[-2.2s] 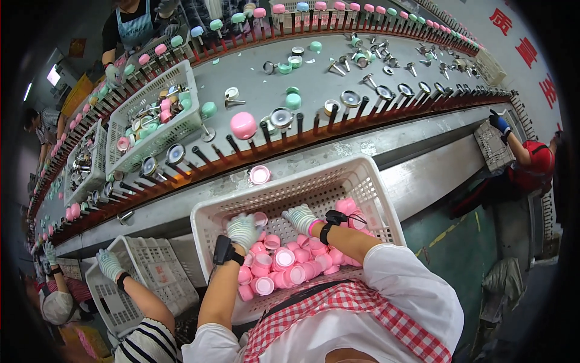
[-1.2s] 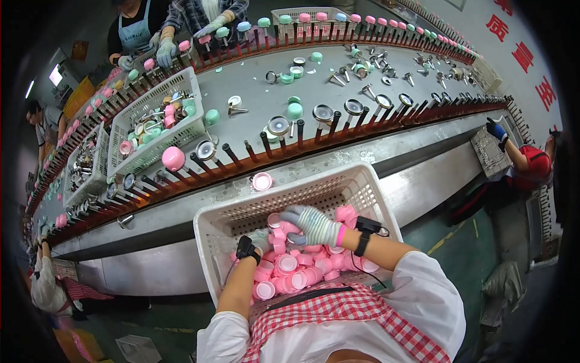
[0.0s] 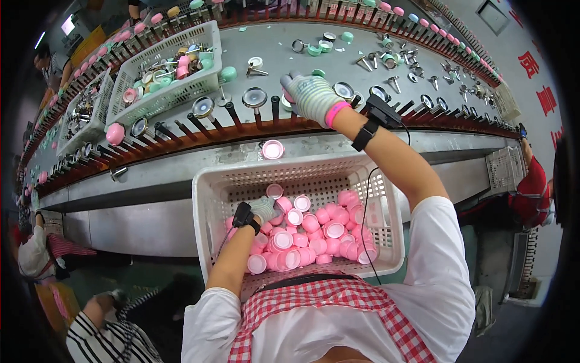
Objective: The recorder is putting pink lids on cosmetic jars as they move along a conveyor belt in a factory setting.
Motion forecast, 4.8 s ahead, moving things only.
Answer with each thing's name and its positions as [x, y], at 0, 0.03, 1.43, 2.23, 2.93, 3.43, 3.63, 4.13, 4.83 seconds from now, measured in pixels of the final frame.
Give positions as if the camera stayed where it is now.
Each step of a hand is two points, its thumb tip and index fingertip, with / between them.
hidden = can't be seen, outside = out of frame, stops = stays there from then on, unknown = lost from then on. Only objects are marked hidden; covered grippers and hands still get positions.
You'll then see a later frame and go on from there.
pink lid: [289, 94] [287, 94] [86, 142] stops
pink lid: hidden hidden [336, 175] [410, 109] [380, 86] [333, 91] [143, 114] stops
left hand: [281, 214]/[271, 206] [280, 213]/[271, 205] [314, 170]/[321, 169] [299, 130]/[285, 105] [298, 129]/[292, 121] [303, 130]/[296, 120] [297, 127]/[292, 120] stops
right hand: [299, 100]/[291, 85] [295, 99]/[289, 85] [311, 188]/[318, 159] [378, 113]/[395, 96] [366, 102]/[369, 77] [329, 97]/[323, 77] [310, 134]/[301, 121] [295, 207]/[298, 196] [355, 153]/[353, 135]

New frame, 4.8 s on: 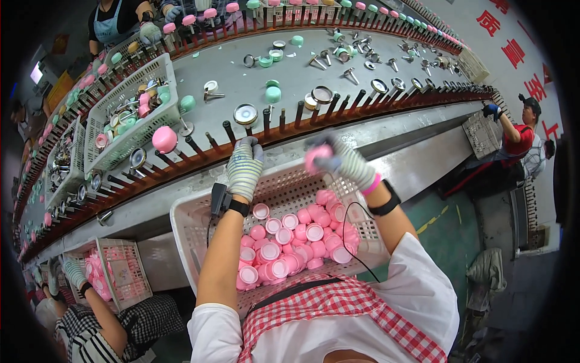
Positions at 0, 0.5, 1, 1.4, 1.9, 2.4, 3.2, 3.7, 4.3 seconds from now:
pink lid: [318, 159] [389, 76] [351, 88] [330, 92] [297, 102] [255, 108] [192, 128] [159, 141] [125, 158]
left hand: [257, 146]/[253, 141] [258, 147]/[254, 142] [259, 147]/[255, 141] [262, 147]/[258, 141] [264, 147]/[259, 140] [215, 156]/[210, 152] [201, 140]/[183, 111] [161, 158]/[152, 128] [137, 167]/[124, 145]
right hand: [314, 159]/[310, 141] [386, 69]/[391, 66] [349, 98]/[348, 75] [329, 99]/[328, 78] [264, 86]/[285, 90] [233, 87]/[247, 95] [265, 225]/[260, 215] [268, 227]/[266, 213] [266, 226]/[264, 211]

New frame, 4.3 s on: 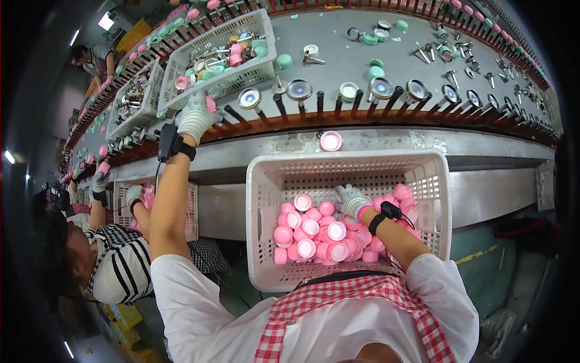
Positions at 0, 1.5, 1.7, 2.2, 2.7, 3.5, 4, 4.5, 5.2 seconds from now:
pink lid: [208, 104] [129, 140] [129, 140] [129, 140] [129, 140] [129, 140] [129, 140] hidden hidden
pink lid: hidden [287, 102] [260, 112] [114, 150] stops
pink lid: hidden hidden hidden hidden hidden [406, 92] [330, 95] [291, 97] [166, 120]
left hand: [218, 115]/[208, 91] [338, 104]/[338, 92] [322, 108]/[320, 95] [309, 121]/[304, 122] [307, 128]/[301, 126] [319, 128]/[316, 126] [362, 102]/[362, 93] [329, 104]/[324, 88] [295, 101]/[304, 94]
right hand: [337, 205]/[339, 189] [342, 105]/[326, 79] [324, 110]/[308, 86] [311, 178]/[304, 163] [358, 213]/[355, 197] [411, 93]/[413, 74] [364, 100]/[353, 73] [324, 102]/[315, 73] [296, 116]/[290, 88]

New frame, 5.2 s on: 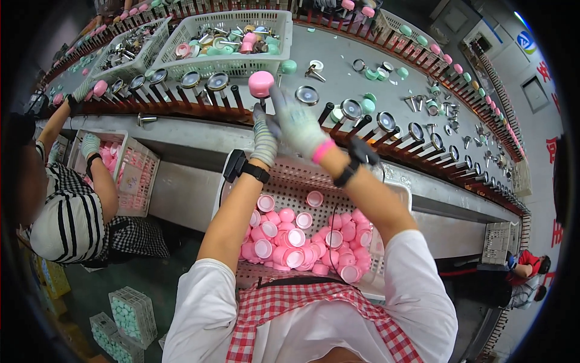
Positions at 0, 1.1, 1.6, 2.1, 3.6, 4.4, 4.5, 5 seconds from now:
pink lid: hidden [292, 204] [396, 145] [356, 100] [292, 68] stops
pink lid: hidden hidden hidden hidden [329, 179] [413, 119] [421, 133] [345, 112]
left hand: [268, 103]/[276, 99] [162, 70]/[153, 70] [315, 162]/[331, 130] [308, 111]/[322, 90] [320, 194]/[335, 160] [376, 122]/[388, 104] [376, 129]/[388, 113] [330, 106]/[336, 100]
right hand: [271, 118]/[274, 88] [281, 218]/[285, 199] [333, 151]/[322, 134] [288, 102]/[281, 96] [308, 179]/[300, 172] [350, 111]/[351, 105] [350, 114]/[348, 107] [305, 112]/[312, 106]

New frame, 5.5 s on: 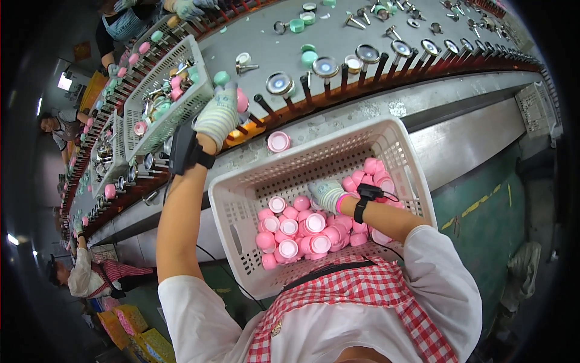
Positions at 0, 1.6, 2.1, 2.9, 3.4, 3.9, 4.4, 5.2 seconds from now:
pink lid: [239, 100] [86, 219] stops
pink lid: hidden [454, 51] [316, 68] [221, 120] [194, 135] [163, 155] [87, 215] [87, 215]
pink lid: hidden hidden hidden hidden hidden [263, 208] [276, 141] [290, 72]
left hand: [242, 113]/[233, 89] [344, 70]/[340, 41] [295, 97]/[299, 67] [227, 119]/[230, 93] [215, 104]/[204, 107] [160, 125]/[156, 129] [302, 146]/[293, 109] [282, 98]/[292, 68]
right hand: [312, 200]/[313, 194] [340, 85]/[335, 80] [292, 93]/[288, 85] [226, 122]/[226, 109] [282, 201]/[282, 196] [278, 197]/[278, 195] [292, 134]/[287, 129] [281, 101]/[276, 88]

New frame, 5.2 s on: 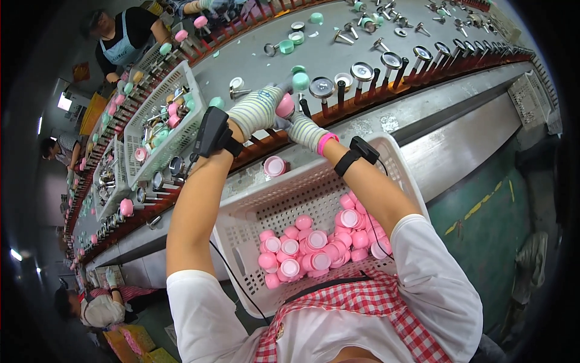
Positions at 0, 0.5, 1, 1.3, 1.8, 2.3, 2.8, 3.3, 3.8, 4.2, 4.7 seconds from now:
pink lid: [285, 105] [233, 139] [199, 159] [182, 163] [127, 204] stops
pink lid: hidden hidden hidden hidden [304, 215] [290, 166] [261, 107] [232, 131] [189, 153] [165, 169] [165, 169]
pink lid: hidden hidden hidden hidden hidden hidden hidden hidden hidden [303, 200] [293, 113]
left hand: [281, 121]/[291, 91] [248, 143]/[248, 110] [221, 156]/[213, 128] [201, 161]/[188, 139] [209, 193]/[188, 166] [312, 172]/[291, 137] [266, 118]/[262, 92] [237, 145]/[231, 116] [205, 163]/[185, 135] [281, 200]/[275, 170] [307, 128]/[287, 94]
right hand: [281, 122]/[276, 110] [248, 140]/[246, 128] [216, 157]/[218, 146] [279, 226]/[274, 220] [307, 223]/[300, 205] [302, 179]/[291, 137] [259, 134]/[265, 114] [232, 146]/[232, 137] [316, 217]/[310, 208] [305, 215]/[301, 187] [320, 142]/[336, 110]

